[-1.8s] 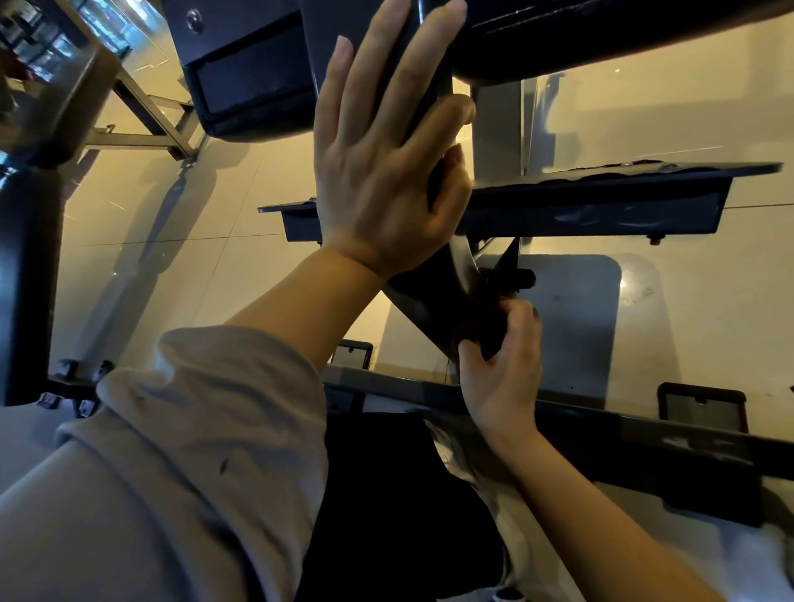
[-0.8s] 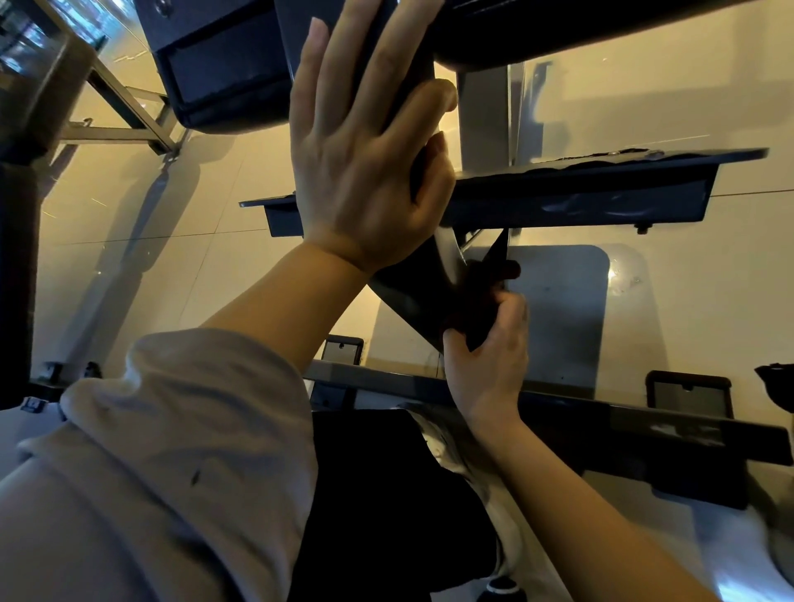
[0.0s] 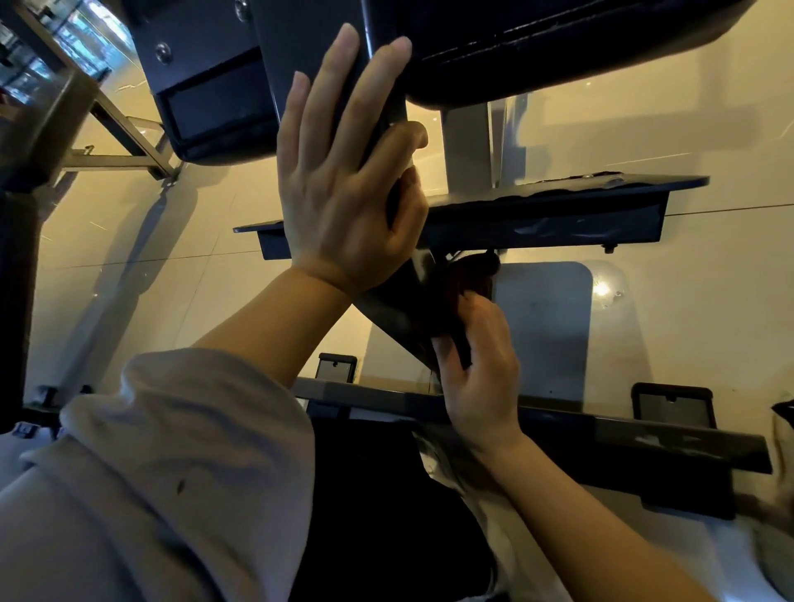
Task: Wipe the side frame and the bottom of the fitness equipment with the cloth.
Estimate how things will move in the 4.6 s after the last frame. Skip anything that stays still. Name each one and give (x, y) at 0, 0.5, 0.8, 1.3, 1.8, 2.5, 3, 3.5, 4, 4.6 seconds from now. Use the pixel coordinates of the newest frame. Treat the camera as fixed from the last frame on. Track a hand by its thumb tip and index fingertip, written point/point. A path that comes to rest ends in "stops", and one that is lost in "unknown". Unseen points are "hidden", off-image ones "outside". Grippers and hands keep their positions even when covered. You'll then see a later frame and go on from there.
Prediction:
dark red cloth: (458, 292) (460, 296) (472, 313) (467, 301) (490, 362) (494, 378) (611, 431) (554, 419) (702, 445) (546, 421)
left hand: (404, 153)/(413, 135) (405, 156)/(415, 139) (405, 155)/(416, 141) (409, 156)/(417, 141) (407, 158)/(417, 141) (407, 159)/(412, 141) (411, 150)/(416, 118) (399, 144)/(415, 140) (410, 151)/(416, 149) (405, 148)/(414, 146)
right hand: (437, 326)/(446, 294) (437, 330)/(447, 313) (446, 347)/(457, 331) (440, 339)/(455, 317) (471, 382)/(481, 361) (495, 371)/(499, 361) (574, 453)/(560, 430) (497, 423)/(487, 383) (640, 420)/(652, 383) (491, 430)/(499, 409)

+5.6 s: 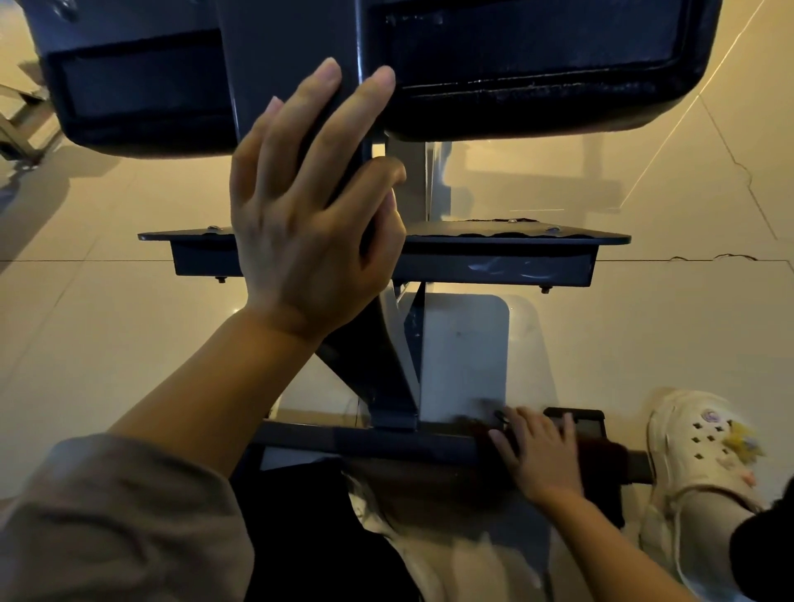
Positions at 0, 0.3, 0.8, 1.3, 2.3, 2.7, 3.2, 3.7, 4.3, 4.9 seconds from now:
dark red cloth: (556, 459) (611, 465) (515, 457) (574, 465) (538, 459) (483, 452) (551, 460) (450, 448) (541, 466) (618, 459)
left hand: (382, 170)/(385, 175) (378, 168)/(382, 172) (378, 171)/(382, 176) (377, 166)/(382, 172) (379, 167)/(380, 173) (384, 170)/(383, 174) (386, 175)/(386, 176) (381, 173)/(380, 175) (418, 408)/(425, 377) (422, 511)/(420, 465)
right hand: (495, 425)/(502, 402) (559, 429)/(568, 404) (459, 424)/(471, 399) (511, 425)/(519, 399) (479, 439)/(489, 418) (448, 460)/(437, 414) (516, 451)/(527, 421) (435, 458)/(412, 411) (513, 471)/(503, 419) (611, 483)/(596, 434)

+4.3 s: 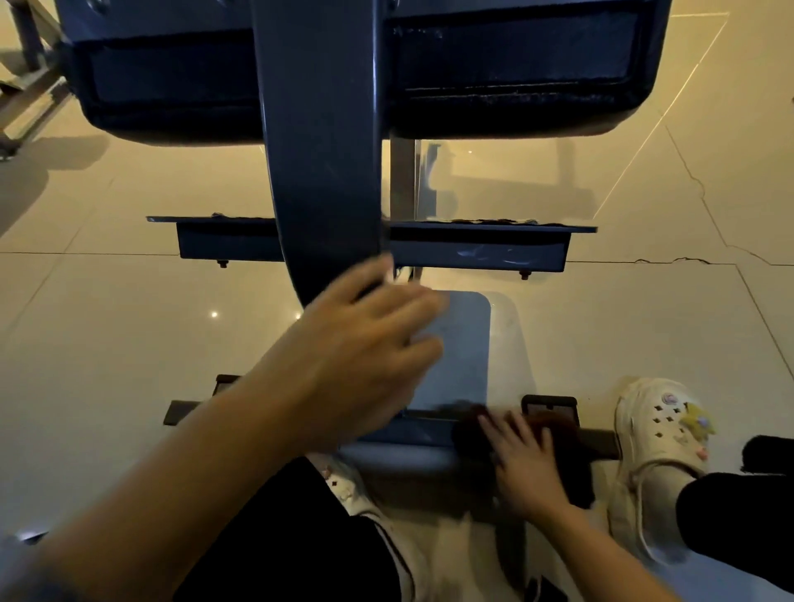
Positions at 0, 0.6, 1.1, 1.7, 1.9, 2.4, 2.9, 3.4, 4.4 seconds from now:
dark red cloth: (521, 444) (589, 438) (479, 452) (494, 511) (554, 450) (542, 269) (553, 274) (463, 282) (504, 266)
left hand: (417, 370)/(421, 347) (411, 487)/(409, 447) (472, 435)/(468, 384) (491, 420)/(486, 402) (392, 303)/(389, 235) (400, 235)/(402, 172) (394, 233)/(392, 193) stops
right hand: (496, 450)/(486, 402) (583, 459)/(569, 416) (502, 436)/(491, 438) (515, 444)/(491, 441) (582, 379)/(561, 381) (480, 292)/(492, 254) (542, 267)/(519, 247) (431, 265)/(420, 256) (510, 268)/(494, 274)

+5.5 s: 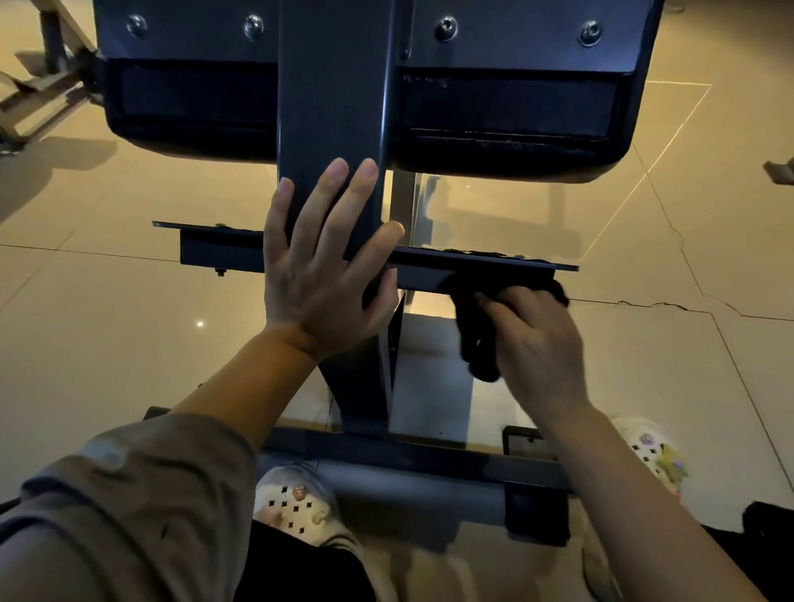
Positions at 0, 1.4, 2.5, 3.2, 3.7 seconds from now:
dark red cloth: (496, 313) (491, 328) (432, 440) (389, 368) (378, 357)
right hand: (498, 309)/(492, 303) (501, 331)/(494, 308) (434, 428)/(428, 410) (387, 360)/(383, 345) (389, 353)/(384, 337)

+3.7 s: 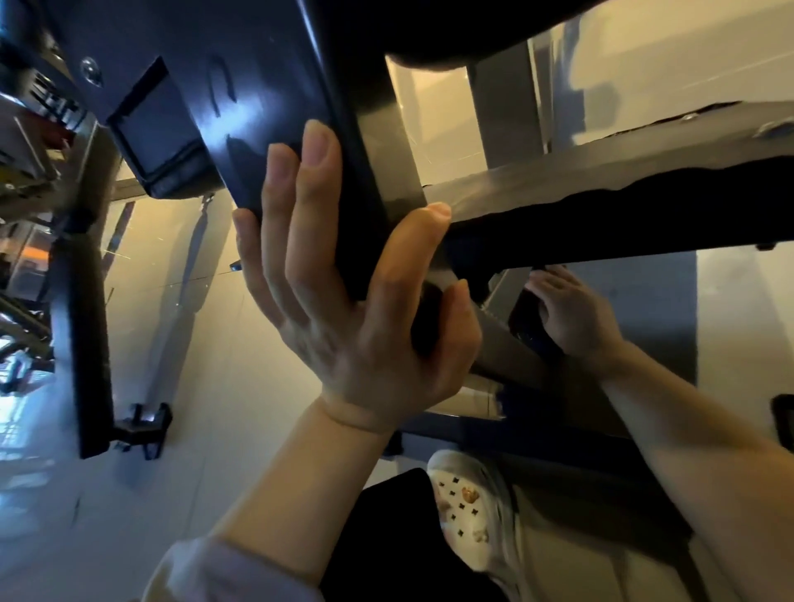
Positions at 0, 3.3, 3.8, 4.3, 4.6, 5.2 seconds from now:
dark red cloth: (531, 318) (540, 272) (534, 282) (548, 340) (596, 408) outside
right hand: (545, 310)/(533, 290) (544, 261)/(539, 238) (548, 280)/(535, 256) (562, 346)/(541, 323) (605, 405)/(587, 377) outside

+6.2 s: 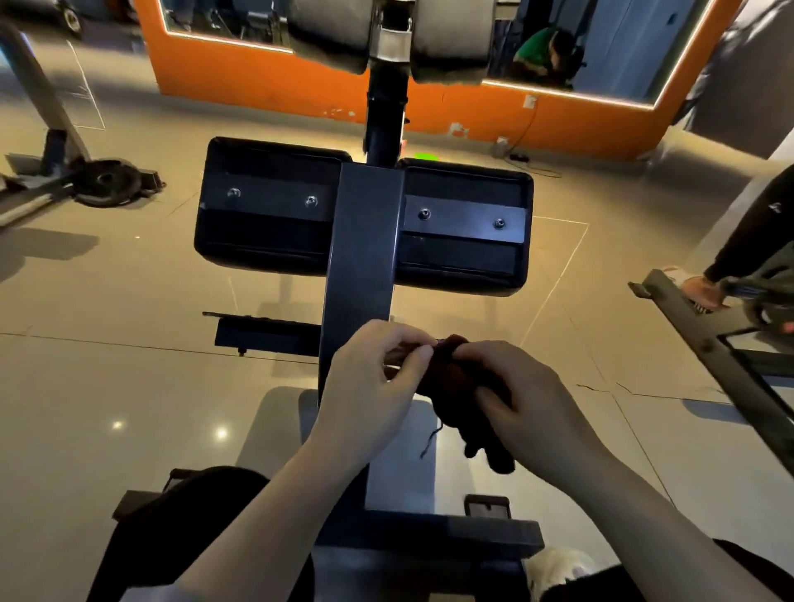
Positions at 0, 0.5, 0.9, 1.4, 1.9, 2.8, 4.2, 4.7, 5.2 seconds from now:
dark red cloth: (464, 397) (347, 273) (348, 220) (317, 323) (313, 358) (334, 326) (359, 252) (363, 418) (369, 399)
left hand: (426, 345)/(440, 337) (307, 265)/(308, 247) (279, 266)/(297, 263) (281, 291)/(297, 290) (260, 289)/(278, 294) (296, 291)/(316, 312) (316, 296)/(333, 313) (326, 301)/(334, 313) (333, 324)/(334, 303)
right hand: (471, 382)/(441, 357) (346, 282)/(340, 250) (354, 234)/(352, 201) (324, 331)/(310, 292) (334, 381)/(314, 336) (337, 346)/(342, 310) (378, 266)/(386, 234) (356, 421)/(381, 384) (357, 408)/(386, 374)

